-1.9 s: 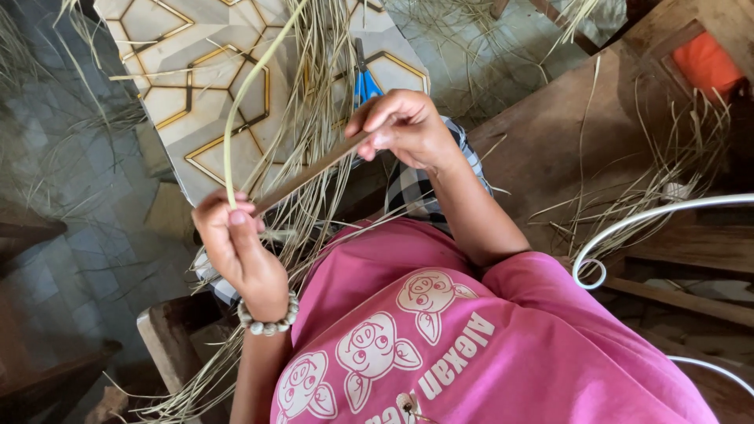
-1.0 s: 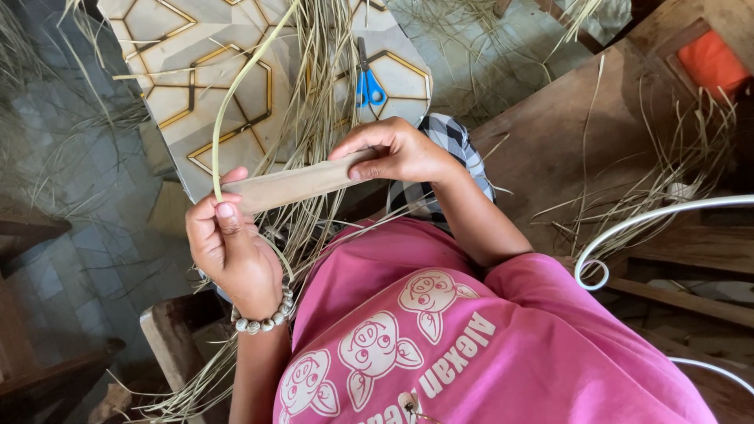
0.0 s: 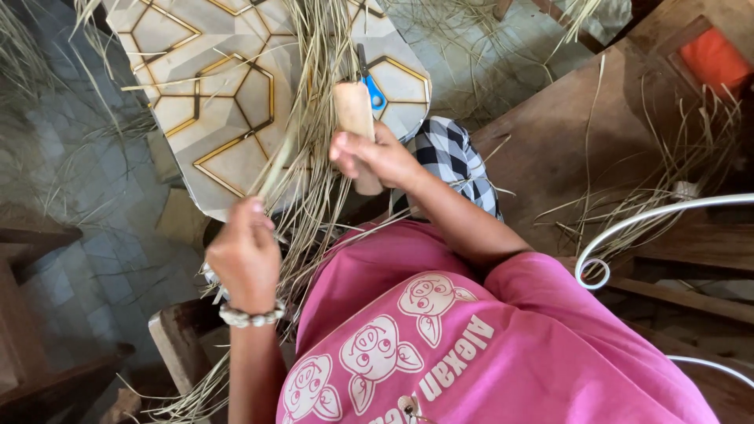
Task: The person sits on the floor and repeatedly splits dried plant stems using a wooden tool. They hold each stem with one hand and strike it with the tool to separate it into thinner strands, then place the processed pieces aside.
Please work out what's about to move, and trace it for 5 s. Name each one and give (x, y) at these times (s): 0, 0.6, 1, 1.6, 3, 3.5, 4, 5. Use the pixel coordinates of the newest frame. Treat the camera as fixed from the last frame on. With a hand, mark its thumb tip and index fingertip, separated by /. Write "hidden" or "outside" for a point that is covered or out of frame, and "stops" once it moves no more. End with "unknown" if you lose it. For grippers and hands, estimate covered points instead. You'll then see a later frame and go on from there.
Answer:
flat wooden scraping tool: (358, 137) (299, 133) (355, 16) (332, 197) (392, 230) (362, 239) (389, 52) (305, 204)
long pale dried plant strip: (280, 159) (304, 191) (310, 187) (302, 212) (293, 208) (306, 233) (315, 183) (296, 228)
left hand: (256, 205)/(264, 202) (302, 234)/(314, 240) (273, 302)/(286, 307) (286, 209)/(296, 212) (284, 250)/(298, 249) (301, 244)/(312, 252) (282, 285)/(298, 290) (299, 237)/(295, 249)
right hand: (334, 146)/(328, 150) (284, 136)/(278, 124) (344, 25)/(355, 59) (304, 207)/(284, 198) (355, 238)/(310, 221) (320, 239)/(296, 219) (359, 44)/(351, 57) (282, 216)/(279, 196)

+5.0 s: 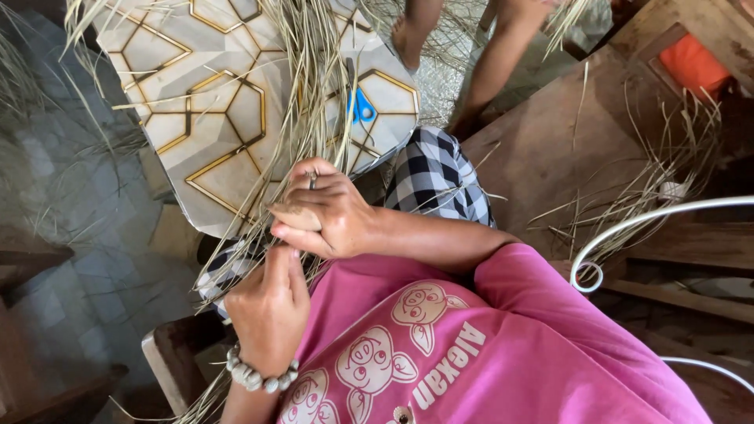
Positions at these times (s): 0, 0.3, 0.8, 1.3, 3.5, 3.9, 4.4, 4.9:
flat wooden scraping tool: (298, 217) (311, 117) (295, 181) (284, 209) (337, 251) (343, 159) (329, 144) (343, 121)
long pale dried plant strip: (290, 240) (297, 223) (295, 223) (295, 232) (287, 241) (305, 212) (308, 215) (286, 203)
left hand: (294, 249)/(289, 261) (285, 305)/(289, 304) (295, 252)/(273, 227) (305, 245)/(304, 243) (275, 253)/(289, 250) (293, 260)/(306, 268) (300, 267)/(313, 276) (272, 272)/(271, 274)
right hand: (275, 229)/(272, 210) (293, 135)/(301, 117) (285, 179)/(282, 171) (280, 213)/(282, 203) (293, 239)/(278, 227) (308, 169)/(313, 169) (301, 149)/(320, 159) (321, 135)/(305, 127)

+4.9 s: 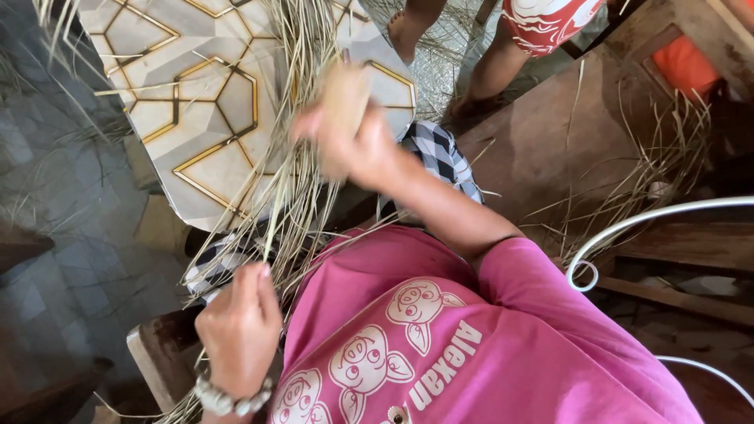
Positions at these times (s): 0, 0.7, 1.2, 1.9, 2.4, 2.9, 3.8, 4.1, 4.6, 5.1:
flat wooden scraping tool: (341, 115) (296, 247) (311, 165) (290, 219) (299, 82) (332, 266) (334, 50) (303, 249) (318, 81) (278, 193)
long pale dried plant strip: (280, 200) (347, 168) (314, 223) (297, 234) (291, 215) (279, 255) (270, 160) (271, 250) (289, 207) (261, 232)
left hand: (265, 271)/(265, 273) (289, 253)/(285, 274) (304, 268)/(308, 268) (303, 243)/(300, 249) (270, 322)/(288, 316) (259, 264)/(277, 262) (241, 286)/(260, 285) (256, 256)/(270, 249) (261, 299)/(285, 300) (254, 256)/(259, 255)
right hand: (318, 130)/(301, 122) (285, 256)/(272, 246) (301, 179)/(286, 140) (284, 225)/(299, 218) (290, 93)/(291, 65) (290, 261)/(269, 247) (305, 63)/(294, 66) (264, 243)/(251, 234) (300, 90)/(304, 93) (271, 206)/(259, 171)

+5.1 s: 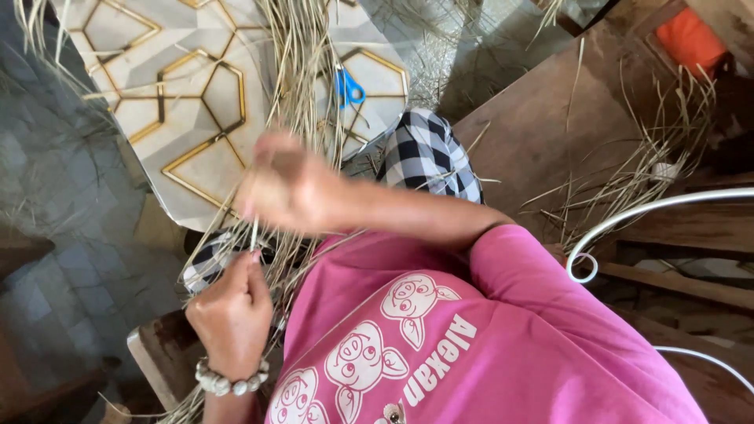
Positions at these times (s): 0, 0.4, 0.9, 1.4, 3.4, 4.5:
flat wooden scraping tool: (269, 194) (251, 203) (270, 111) (240, 198) (273, 223) (294, 61)
long pale dried plant strip: (254, 233) (265, 237) (275, 217) (277, 228) (255, 236) (239, 248)
left hand: (249, 257)/(255, 255) (267, 260)/(276, 257) (263, 284)/(248, 260) (280, 234)/(290, 234) (257, 248)/(265, 243) (198, 380)/(227, 360)
right hand: (262, 208)/(248, 171) (236, 206)/(242, 194) (264, 117)/(268, 113) (243, 205)/(242, 193) (252, 233)/(241, 224) (287, 73)/(289, 92)

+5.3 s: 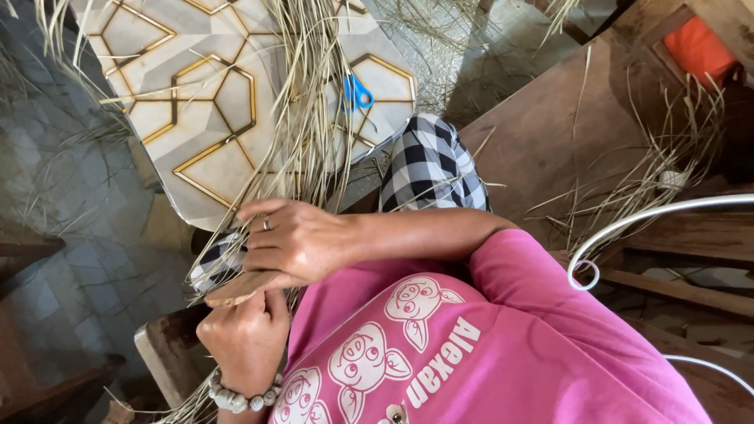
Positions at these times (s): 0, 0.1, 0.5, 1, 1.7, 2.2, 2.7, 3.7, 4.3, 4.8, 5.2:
flat wooden scraping tool: (247, 285) (245, 285) (242, 123) (228, 229) (246, 268) (223, 234) (210, 176) (281, 122) (271, 213) (316, 206) (316, 213)
long pale dried plant strip: (262, 289) (262, 289) (276, 259) (264, 248) (262, 269) (268, 253) (257, 252) (82, 190) (125, 188) (241, 214) (188, 205)
left hand: (255, 283)/(262, 316) (264, 285)/(264, 311) (279, 347)/(288, 336) (279, 260)/(254, 242) (246, 262)/(258, 269) (269, 266)/(282, 267) (264, 324)/(278, 313) (211, 274)/(204, 262) (240, 231)/(234, 214) (252, 231)/(241, 216) (265, 234)/(261, 224)
right hand: (247, 294)/(250, 271) (240, 287)/(250, 268) (235, 135)/(232, 105) (237, 227)/(238, 218) (245, 271)/(243, 246) (223, 223)/(199, 225) (210, 177)/(210, 167) (268, 149)/(262, 149) (247, 245)/(250, 233) (294, 246)/(295, 239) (293, 247)/(299, 242)

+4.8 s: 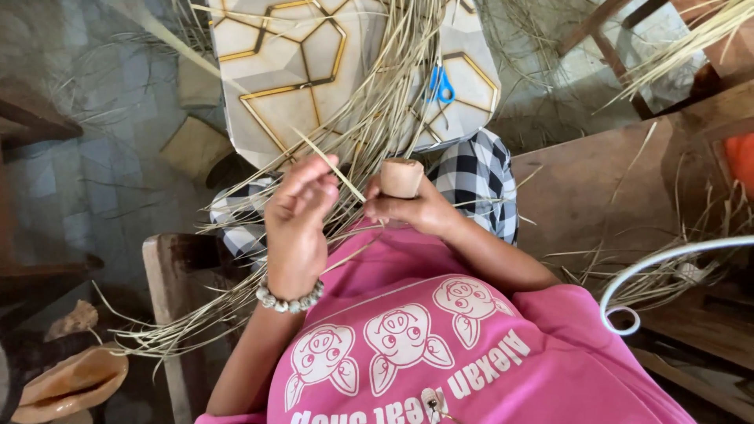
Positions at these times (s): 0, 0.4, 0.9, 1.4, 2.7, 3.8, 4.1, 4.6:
flat wooden scraping tool: (401, 184) (394, 190) (386, 226) (381, 196) (372, 258) (400, 306) (403, 313) (434, 208)
long pale dried plant strip: (330, 166) (284, 139) (315, 188) (340, 196) (310, 177) (313, 187) (315, 204) (369, 203)
left hand: (336, 186)/(332, 168) (347, 193)/(347, 182) (315, 188)/(313, 183) (338, 195)/(334, 189) (324, 185)/(315, 182) (289, 117)/(275, 124) (270, 103)/(255, 112) (246, 143)/(233, 137)
right hand: (365, 214)/(368, 208) (361, 215)/(368, 213) (361, 237)/(367, 236) (346, 216)/(349, 218) (346, 259)/(352, 256) (371, 312)/(384, 306) (373, 317)/(385, 311) (388, 234)/(391, 240)

